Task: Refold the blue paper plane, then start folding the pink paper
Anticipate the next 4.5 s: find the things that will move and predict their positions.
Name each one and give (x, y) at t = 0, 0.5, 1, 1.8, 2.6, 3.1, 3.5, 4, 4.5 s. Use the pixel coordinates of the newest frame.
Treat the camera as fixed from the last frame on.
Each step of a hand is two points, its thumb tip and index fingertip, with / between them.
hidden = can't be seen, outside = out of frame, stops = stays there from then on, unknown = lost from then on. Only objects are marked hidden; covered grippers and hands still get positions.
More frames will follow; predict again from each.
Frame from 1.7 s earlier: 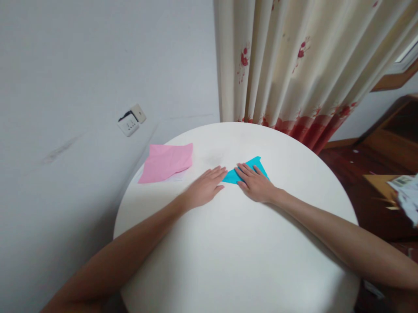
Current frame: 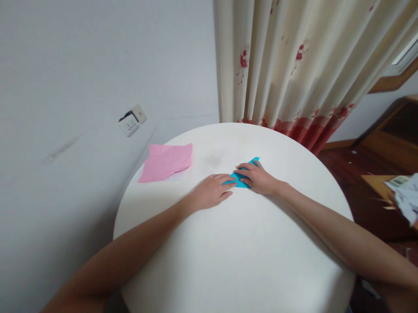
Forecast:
blue paper plane: (244, 176) (258, 190) (261, 196) (264, 202) (256, 183) (254, 178) (248, 173) (242, 174) (252, 174)
left hand: (231, 194)/(238, 186) (235, 201)/(242, 195) (235, 201)/(242, 196) (235, 201)/(243, 195) (238, 200)/(238, 187) (234, 192)/(236, 175) (233, 194)/(232, 175) (234, 196)/(235, 178) (236, 197)/(235, 175)
right hand: (242, 179)/(234, 173) (245, 187)/(243, 175) (247, 184)/(248, 178) (250, 184)/(251, 178) (246, 183)/(244, 185) (235, 187)/(232, 174) (231, 186)/(229, 172) (241, 178)/(246, 166) (234, 182)/(232, 169)

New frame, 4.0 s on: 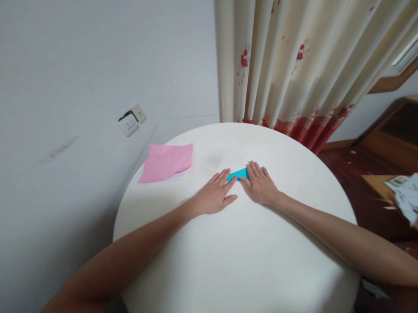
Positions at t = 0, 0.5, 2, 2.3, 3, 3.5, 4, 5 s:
blue paper plane: (244, 174) (254, 174) (255, 173) (254, 174) (254, 174) (253, 174) (253, 177) (255, 185)
right hand: (243, 178)/(248, 166) (236, 182)/(233, 169) (236, 183)/(235, 169) (236, 184)/(235, 169) (236, 184)/(235, 169) (236, 186)/(233, 171) (236, 187)/(234, 172) (236, 196)/(233, 179)

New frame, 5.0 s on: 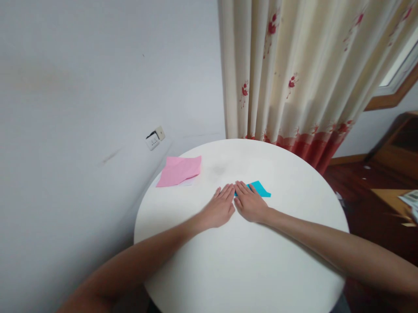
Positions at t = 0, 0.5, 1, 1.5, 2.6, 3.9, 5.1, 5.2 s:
left hand: (233, 205)/(236, 189) (234, 204)/(235, 189) (235, 204)/(235, 189) (235, 204)/(237, 189) (238, 205)/(238, 190) (240, 205)/(237, 189) (238, 207)/(232, 189) (235, 208)/(226, 189)

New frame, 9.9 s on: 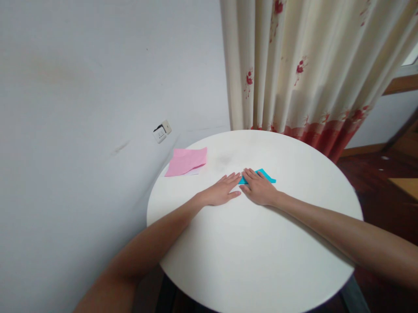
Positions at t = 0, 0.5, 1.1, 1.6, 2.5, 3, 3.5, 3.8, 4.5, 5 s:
blue paper plane: (257, 177) (257, 177) (257, 176) (256, 176) (256, 176) (257, 176) (257, 176) (257, 176) (256, 176) (248, 179)

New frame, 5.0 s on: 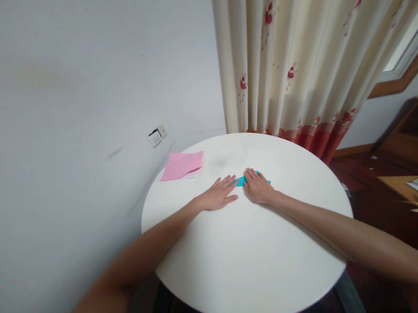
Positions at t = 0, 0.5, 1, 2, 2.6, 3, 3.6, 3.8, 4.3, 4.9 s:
left hand: (238, 198)/(240, 181) (237, 199)/(234, 180) (234, 191)/(230, 176) (240, 195)/(236, 180) (240, 195)/(237, 180) unknown
right hand: (244, 183)/(245, 172) (239, 187)/(239, 175) (240, 186)/(239, 175) (238, 187)/(238, 176) (242, 183)/(242, 172) (238, 187)/(237, 176) (239, 187)/(239, 175) (239, 186)/(239, 175) (242, 183)/(245, 171) (237, 188)/(237, 175)

